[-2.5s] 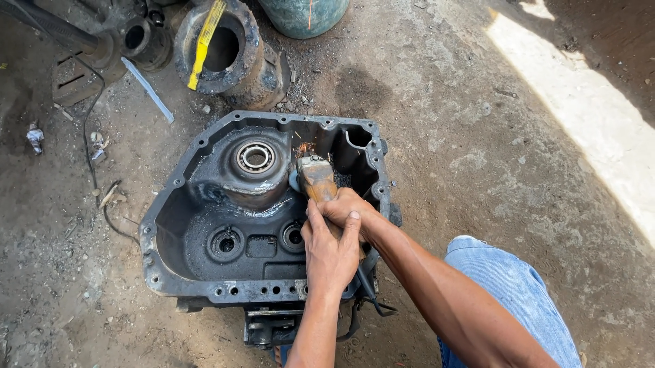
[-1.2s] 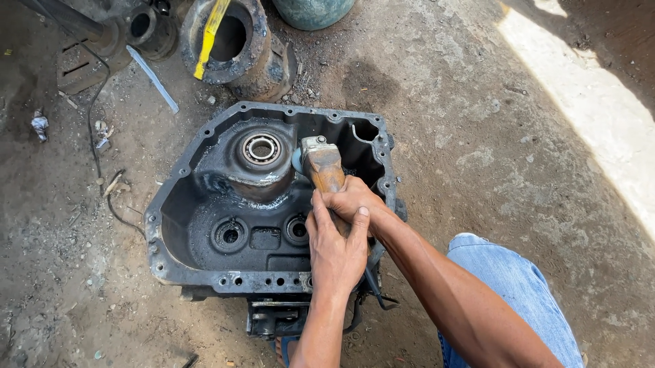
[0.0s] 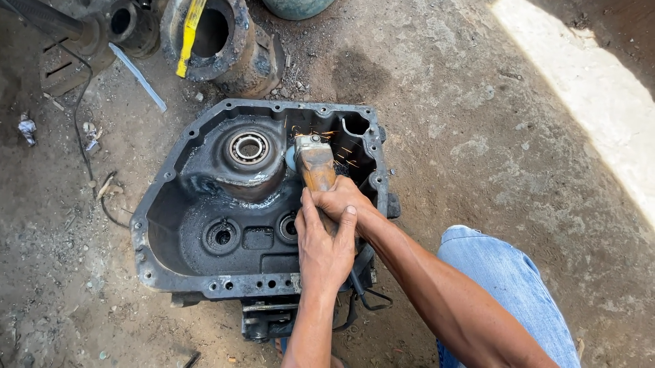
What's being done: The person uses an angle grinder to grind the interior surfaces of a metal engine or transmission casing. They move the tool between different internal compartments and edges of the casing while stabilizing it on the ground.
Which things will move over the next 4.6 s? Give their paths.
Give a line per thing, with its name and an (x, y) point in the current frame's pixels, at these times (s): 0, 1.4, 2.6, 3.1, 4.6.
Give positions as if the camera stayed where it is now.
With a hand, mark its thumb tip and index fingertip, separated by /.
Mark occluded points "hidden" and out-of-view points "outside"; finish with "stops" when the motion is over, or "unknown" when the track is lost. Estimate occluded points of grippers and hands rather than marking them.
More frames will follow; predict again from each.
orange angle grinder: (320, 180) (318, 186) (317, 185) (317, 199) (317, 199)
left hand: (350, 208)/(303, 191) (352, 209)/(305, 202) (357, 218)/(304, 205) (354, 214)/(291, 199) (346, 221)/(301, 199)
right hand: (304, 202)/(318, 203) (307, 206)/(323, 203) (310, 208)/(326, 205) (298, 215)/(314, 220) (296, 218)/(311, 222)

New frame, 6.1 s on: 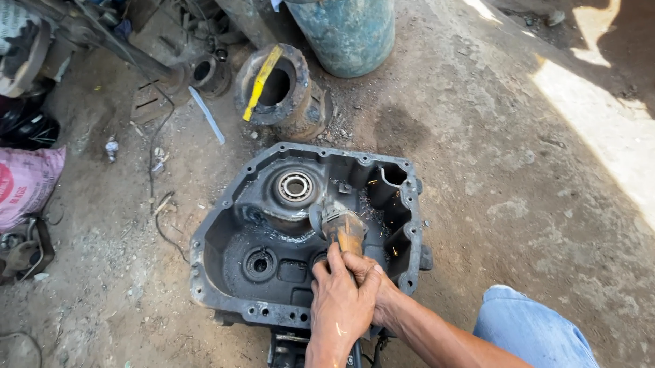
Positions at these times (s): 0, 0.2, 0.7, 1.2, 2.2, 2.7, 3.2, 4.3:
left hand: (376, 268)/(333, 245) (374, 273)/(330, 250) (369, 273)/(328, 248) (373, 273)/(331, 252) (377, 272)/(338, 249) (372, 257)/(336, 237) (372, 262)/(333, 242) (370, 253)/(335, 237)
right hand: (333, 260)/(340, 264) (331, 268)/(337, 272) (330, 267)/(340, 274) (332, 271)/(344, 276) (321, 273)/(333, 279) (326, 259)/(336, 265) (327, 265)/(337, 271) (334, 252)/(342, 259)

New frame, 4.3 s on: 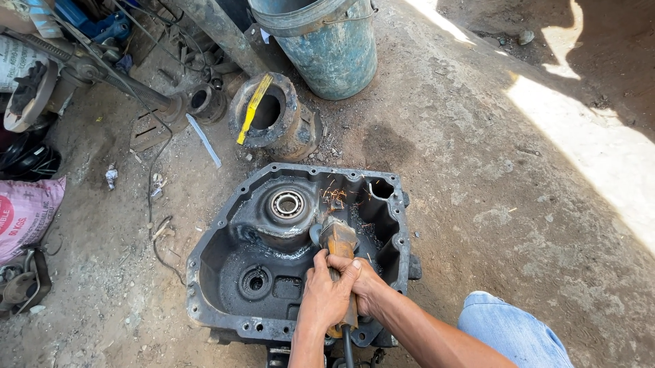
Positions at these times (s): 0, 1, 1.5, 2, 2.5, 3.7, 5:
orange angle grinder: (341, 250) (341, 255) (342, 253) (343, 249) (343, 244) (334, 263) (342, 238)
left hand: (355, 262)/(324, 250) (354, 269)/(321, 254) (356, 265)/(323, 251) (359, 261)/(326, 246) (357, 259)/(326, 243) (351, 270)/(311, 269) (352, 243)/(323, 244)
right hand: (323, 264)/(330, 270) (320, 267)/(327, 273) (323, 265)/(327, 270) (323, 262)/(330, 268) (325, 261)/(334, 266) (335, 286)/(349, 280) (340, 264)/(353, 260)

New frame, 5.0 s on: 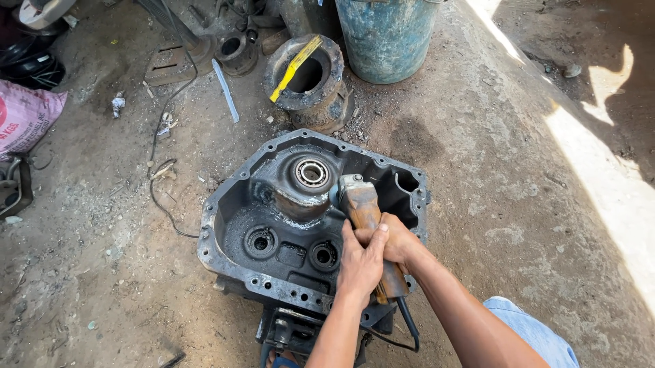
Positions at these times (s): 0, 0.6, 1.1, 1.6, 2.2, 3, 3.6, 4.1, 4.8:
orange angle grinder: (367, 220) (349, 236) (301, 218) (342, 236) (314, 227) (330, 236) (343, 243) (301, 229) (328, 243)
left hand: (383, 226)/(344, 221) (365, 241)/(323, 240) (316, 217)/(279, 220) (363, 236)/(316, 233) (329, 224)/(289, 225) (346, 238)/(305, 239) (360, 250)/(320, 246) (309, 240)/(284, 236) (334, 253)/(310, 251)
right hand: (357, 244)/(372, 244) (340, 258)/(359, 254) (292, 236)/(306, 238) (320, 252)/(320, 252) (303, 245)/(308, 246) (324, 259)/(336, 257) (337, 265)/(347, 264) (331, 262)/(350, 249) (323, 265)/(346, 250)

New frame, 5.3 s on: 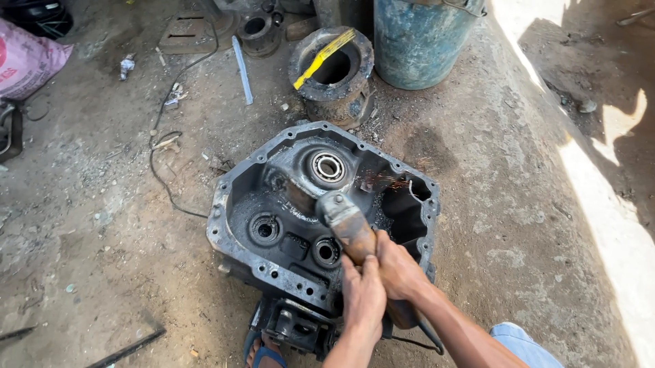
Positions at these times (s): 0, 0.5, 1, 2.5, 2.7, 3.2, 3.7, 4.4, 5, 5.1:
orange angle grinder: (359, 243) (368, 242) (374, 237) (370, 246) (362, 248) (365, 246) (360, 248) (368, 247) (375, 244) (374, 246)
left hand: (369, 256)/(342, 253) (383, 252)/(345, 243) (386, 249)/(349, 238) (373, 277)/(371, 271) (370, 264)/(344, 257) (372, 265)/(352, 255) (368, 281)/(364, 269) (378, 265)/(363, 255) (384, 261)/(362, 257) (383, 261)/(361, 257)
right hand: (362, 260)/(374, 252) (367, 257)/(373, 250) (361, 257)/(365, 252) (372, 268)/(384, 259) (368, 268)/(380, 256) (375, 263)/(383, 254) (372, 262)/(380, 254) (379, 264)/(383, 250) stops

